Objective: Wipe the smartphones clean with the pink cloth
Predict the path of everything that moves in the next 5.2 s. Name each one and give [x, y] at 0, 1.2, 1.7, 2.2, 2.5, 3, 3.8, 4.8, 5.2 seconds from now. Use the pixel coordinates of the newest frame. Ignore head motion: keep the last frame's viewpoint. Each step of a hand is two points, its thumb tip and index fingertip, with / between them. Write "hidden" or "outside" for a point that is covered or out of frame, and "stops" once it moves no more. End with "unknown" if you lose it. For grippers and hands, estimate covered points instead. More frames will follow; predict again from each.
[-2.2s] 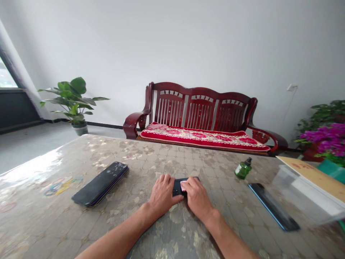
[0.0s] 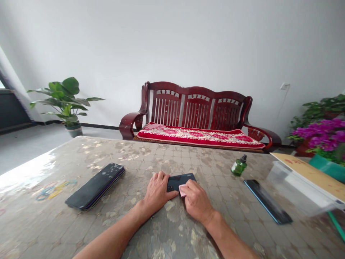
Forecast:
small pink cloth: [182, 191] [188, 186] [195, 180] [188, 178] [195, 172] [196, 172] [204, 182] [200, 181] [198, 181]
dark blue-gray smartphone: [179, 183] [179, 179] [181, 181] [181, 181] [180, 180] [180, 180] [186, 182] [191, 185] [226, 179]
left hand: [175, 192]/[171, 179] [172, 188]/[169, 177] [172, 186]/[173, 183] [175, 185]/[175, 184] [174, 184]/[174, 183] [175, 185]/[174, 184] [175, 186]/[175, 186] [172, 182]/[177, 175] [171, 182]/[177, 183]
right hand: [189, 193]/[182, 194] [192, 188]/[184, 189] [200, 182]/[190, 178] [194, 181]/[184, 175] [201, 175]/[192, 170] [202, 175]/[192, 170] [203, 180]/[195, 177] [188, 200]/[188, 172] [221, 188]/[222, 167]

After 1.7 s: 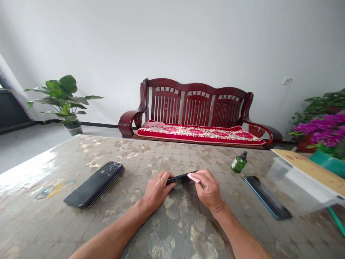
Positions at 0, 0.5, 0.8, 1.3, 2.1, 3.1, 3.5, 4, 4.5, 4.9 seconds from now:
small pink cloth: [194, 178] [186, 176] [195, 170] [195, 169] [204, 179] [199, 178] stops
dark blue-gray smartphone: [180, 178] [179, 178] [178, 178] [179, 177] [185, 180] [189, 182] [224, 176] [263, 190] [261, 190] [260, 190]
left hand: [171, 183]/[172, 181] [174, 183]/[174, 181] [173, 182]/[173, 180] [174, 182]/[174, 181] [173, 183]/[174, 183] [171, 179]/[176, 173] [170, 180]/[176, 181] [171, 181]/[176, 184] stops
right hand: [199, 179]/[189, 175] [193, 178]/[183, 173] [200, 172]/[191, 167] [201, 172]/[192, 167] [203, 177]/[194, 174] [187, 197]/[187, 169] [220, 185]/[222, 164] [256, 190]/[266, 179] [252, 188]/[261, 180] [252, 188]/[261, 180]

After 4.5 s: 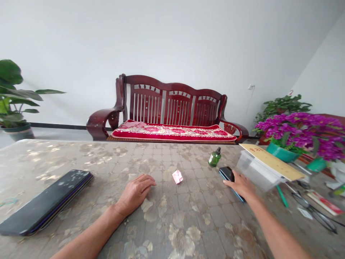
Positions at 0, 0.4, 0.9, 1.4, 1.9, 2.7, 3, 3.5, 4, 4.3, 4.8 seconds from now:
black smartphone with whitish smudges: [49, 201] [49, 201] [49, 201] [49, 201] [49, 201] [58, 198] [54, 192] [129, 201] [144, 195] [150, 195] [153, 197]
left hand: [149, 184]/[156, 187] [149, 186]/[155, 188] [149, 186]/[156, 190] [146, 183]/[154, 183] [120, 170]/[120, 156] [78, 188]/[71, 171] [79, 183]/[72, 165] [141, 191]/[137, 175] [157, 181]/[150, 174] [157, 178]/[151, 174] [152, 201]/[157, 188]
right hand: [225, 179]/[232, 171] [225, 179]/[233, 171] [221, 175]/[225, 168] [177, 175]/[180, 176] [174, 174]/[177, 175] [174, 174]/[176, 175] [174, 174]/[176, 176] [176, 173]/[177, 173] [175, 173]/[176, 173] [175, 173]/[175, 173] [176, 173]/[175, 170]

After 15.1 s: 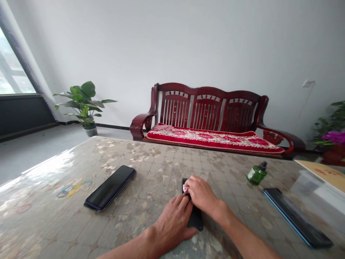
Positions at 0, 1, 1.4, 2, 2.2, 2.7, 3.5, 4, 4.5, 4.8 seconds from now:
small pink cloth: [185, 189] [187, 188] [186, 188] [185, 178] [185, 181] [186, 180] [190, 196] [191, 197] [191, 193] [195, 191]
black smartphone with whitish smudges: [192, 204] [191, 198] [191, 198] [191, 198] [191, 198] [191, 198] [190, 197] [189, 198] [187, 198] [183, 193]
left hand: [197, 232]/[194, 208] [195, 225]/[192, 210] [194, 226]/[191, 211] [193, 226]/[192, 211] [194, 226]/[191, 212] [193, 225]/[192, 211] [181, 198]/[188, 200] [180, 189]/[198, 183] [178, 189]/[191, 180] [168, 199]/[173, 182]
right hand: [189, 187]/[186, 191] [191, 188]/[187, 192] [190, 186]/[187, 190] [188, 177]/[185, 180] [189, 181]/[185, 185] [190, 180]/[186, 183] [194, 197]/[190, 199] [195, 198]/[191, 200] [194, 193]/[191, 196] [198, 191]/[192, 193]

